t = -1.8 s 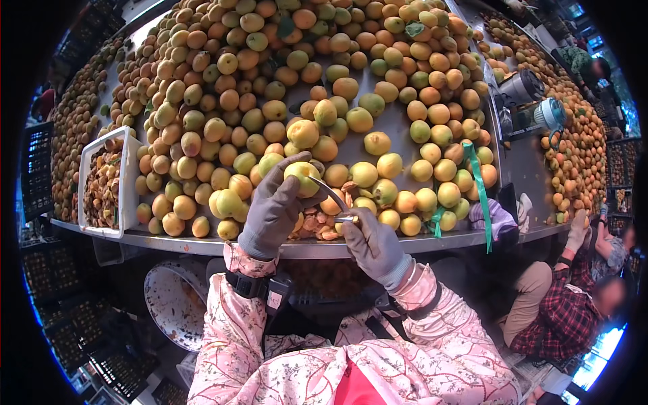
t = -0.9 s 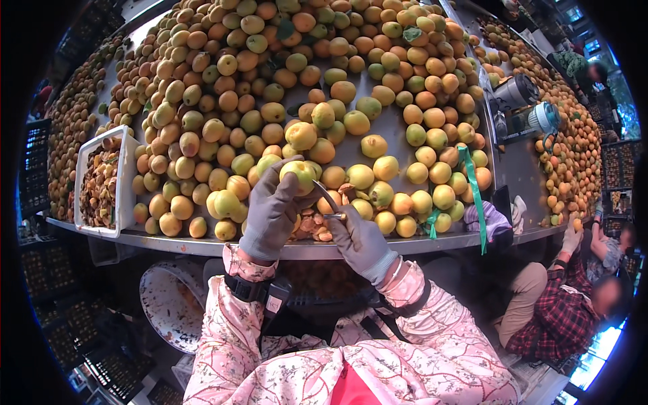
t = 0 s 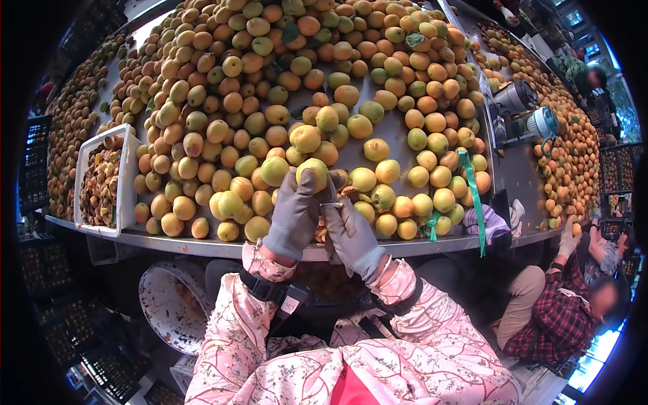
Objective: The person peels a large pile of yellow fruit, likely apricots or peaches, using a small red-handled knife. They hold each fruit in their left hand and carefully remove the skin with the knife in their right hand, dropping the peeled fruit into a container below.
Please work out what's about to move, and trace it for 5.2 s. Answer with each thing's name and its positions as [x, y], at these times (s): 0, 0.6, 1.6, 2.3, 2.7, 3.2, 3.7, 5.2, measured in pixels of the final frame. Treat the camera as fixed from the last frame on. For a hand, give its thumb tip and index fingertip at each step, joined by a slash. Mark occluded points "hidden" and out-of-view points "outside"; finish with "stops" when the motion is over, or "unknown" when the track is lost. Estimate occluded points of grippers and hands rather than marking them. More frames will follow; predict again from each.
right hand: [324, 208]/[323, 209] [328, 205]/[327, 205] [330, 202]/[326, 203] [322, 205]/[320, 201] [330, 202]/[326, 204] [324, 201]/[323, 200] [319, 205]/[324, 206] [317, 206]/[329, 198]

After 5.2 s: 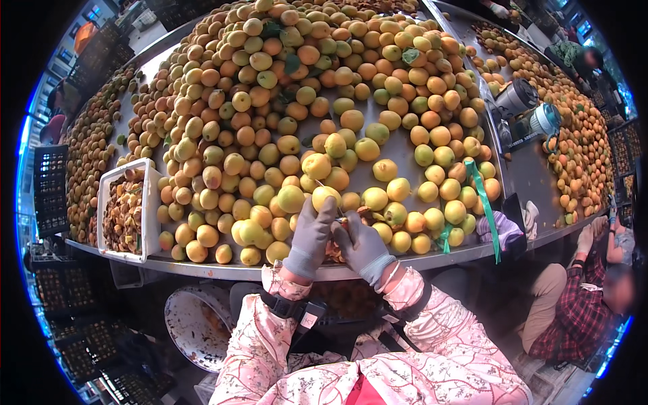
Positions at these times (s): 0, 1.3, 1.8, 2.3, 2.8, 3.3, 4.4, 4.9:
red-handled knife with curved blade: [341, 220] [347, 236] [354, 242] [360, 246] [361, 238] [356, 243] [389, 252] [351, 297]
yellow apricot: [326, 200] [346, 233] [351, 236] [355, 239] [359, 234] [353, 238] [333, 227] [318, 217]
yellow apricot half: hidden hidden hidden hidden hidden hidden [387, 224] [360, 296]
left hand: [325, 197]/[333, 199] [364, 235]/[355, 223] [364, 238]/[359, 224] [366, 243]/[363, 224] [370, 238]/[366, 225] [366, 241]/[363, 226] [317, 205]/[344, 209] [299, 196]/[330, 198]
right hand: [332, 229]/[342, 220] [341, 262]/[342, 218] [350, 261]/[345, 225] [351, 262]/[350, 227] [353, 258]/[351, 219] [351, 264]/[347, 228] [373, 245]/[370, 212] [361, 308]/[350, 270]

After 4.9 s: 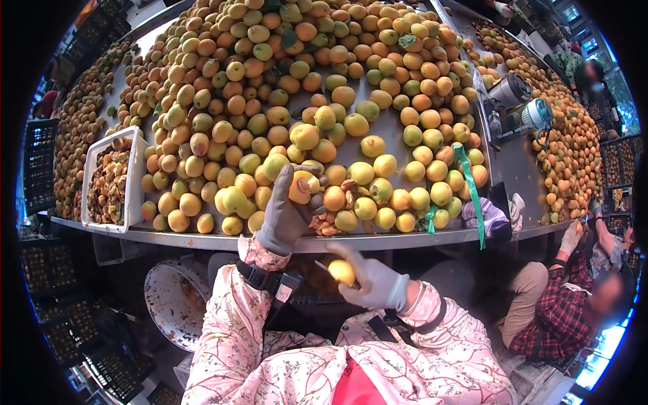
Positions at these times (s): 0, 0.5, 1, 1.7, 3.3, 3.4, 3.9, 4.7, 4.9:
red-handled knife with curved blade: [332, 272] [363, 291] [436, 178] [402, 179] [383, 192] [384, 187] [384, 198] [371, 201] [369, 202]
yellow apricot: [303, 187] [303, 187] [312, 201] hidden [308, 204] [311, 206] [297, 194] [303, 204] [304, 205]
left hand: [285, 165]/[316, 169] [284, 165]/[316, 172] [299, 178]/[326, 186] [335, 209]/[349, 208] [323, 204]/[327, 197] [316, 198]/[319, 191] [300, 184]/[307, 178] [290, 194]/[300, 189] [296, 195]/[306, 190]
right hand: [342, 284]/[332, 244] [359, 297]/[354, 250] [429, 154]/[451, 115] [398, 161]/[419, 130] [344, 194]/[336, 193] [349, 181]/[339, 180] [348, 184]/[337, 184] [336, 191]/[323, 189] [338, 187]/[325, 189]

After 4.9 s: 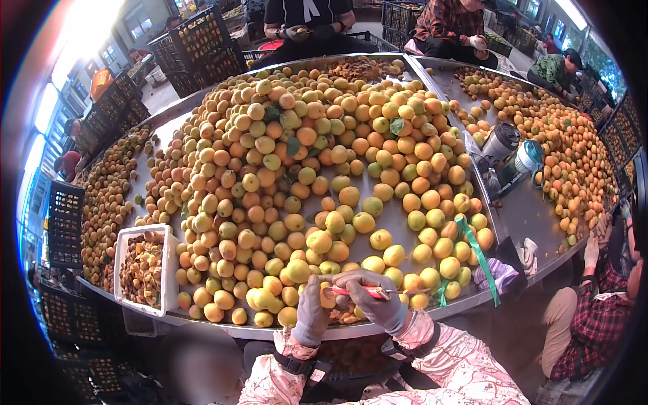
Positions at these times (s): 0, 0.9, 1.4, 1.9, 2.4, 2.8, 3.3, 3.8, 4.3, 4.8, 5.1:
red-handled knife with curved blade: [380, 293] [379, 293] [379, 293] [386, 287] [385, 289] [385, 280] [388, 280] [385, 293] [388, 297] [392, 293] [391, 300]
left hand: [319, 289]/[327, 282] [332, 294]/[323, 278] [324, 287]/[324, 275] [330, 293]/[316, 277] [315, 282]/[326, 285] [327, 285]/[332, 283] [330, 279]/[338, 274] [321, 275]/[333, 275] [325, 274]/[335, 274] [338, 289]/[341, 279] [326, 275]/[335, 283]
right hand: [352, 284]/[341, 286] [340, 299]/[340, 283] [346, 290]/[337, 288] [354, 278]/[347, 278] [351, 285]/[345, 285] [356, 273]/[343, 284] [366, 271]/[347, 272] [371, 275]/[350, 280] [371, 279]/[353, 280] [361, 285]/[348, 285] [370, 280]/[353, 284]

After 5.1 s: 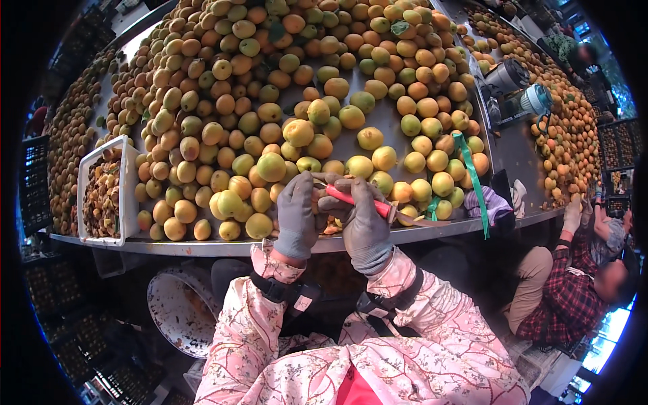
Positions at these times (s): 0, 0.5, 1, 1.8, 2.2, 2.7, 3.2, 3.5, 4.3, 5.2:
red-handled knife with curved blade: [383, 209] [393, 197] [393, 195] [397, 198] [397, 186] [389, 181] [395, 195] [386, 202] [397, 188] [398, 186]
yellow apricot: [317, 199] [317, 201] [316, 205] [322, 211] [322, 221] [324, 224] [321, 198] [323, 214] [327, 194] [329, 193]
left hand: [305, 174]/[315, 184] [320, 194]/[313, 172] [321, 208]/[313, 174] [321, 213]/[320, 175] [322, 226]/[329, 184] [324, 232]/[331, 187] [327, 207]/[319, 173] [325, 224]/[334, 181] [333, 196]/[323, 169] [333, 192]/[329, 169]
right hand: [360, 182]/[338, 185] [368, 174]/[343, 181] [360, 178]/[342, 193] [358, 180]/[348, 207] [363, 175]/[353, 204] [358, 174]/[349, 199] [368, 171]/[349, 190] [348, 186]/[342, 210] [373, 166]/[358, 183] [374, 162]/[357, 183]

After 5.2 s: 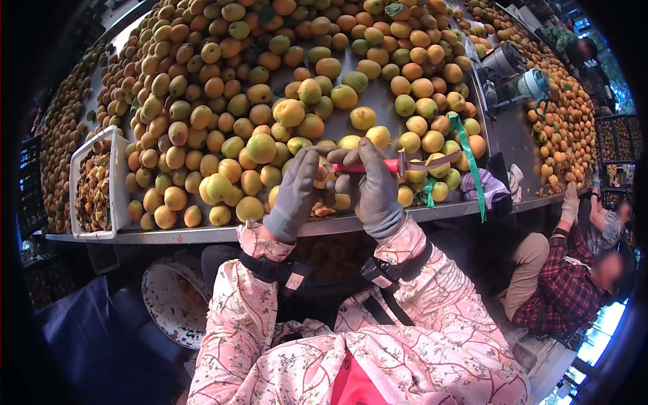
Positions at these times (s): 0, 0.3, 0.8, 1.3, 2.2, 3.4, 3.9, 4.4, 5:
red-handled knife with curved blade: [393, 166] [386, 161] [386, 169] [388, 155] [337, 198] [400, 164] [415, 156] [471, 142] [473, 146]
yellow apricot: [322, 174] [319, 180] [318, 178] [311, 177] [309, 176] [298, 212] [319, 267] hidden hidden
left hand: [326, 173]/[322, 150] [319, 183]/[310, 148] [323, 181]/[316, 154] [322, 194]/[300, 146] [294, 149]/[333, 166] [305, 223]/[316, 194] [319, 276]/[330, 257] [316, 274]/[311, 246] [330, 247]/[329, 230]
right hand: [368, 141]/[350, 163] [367, 143]/[358, 154] [368, 149]/[361, 159] [359, 137]/[347, 157] [325, 182]/[315, 162] [354, 153]/[346, 147] [390, 149]/[371, 143] [457, 125]/[437, 116] [458, 126]/[439, 120]

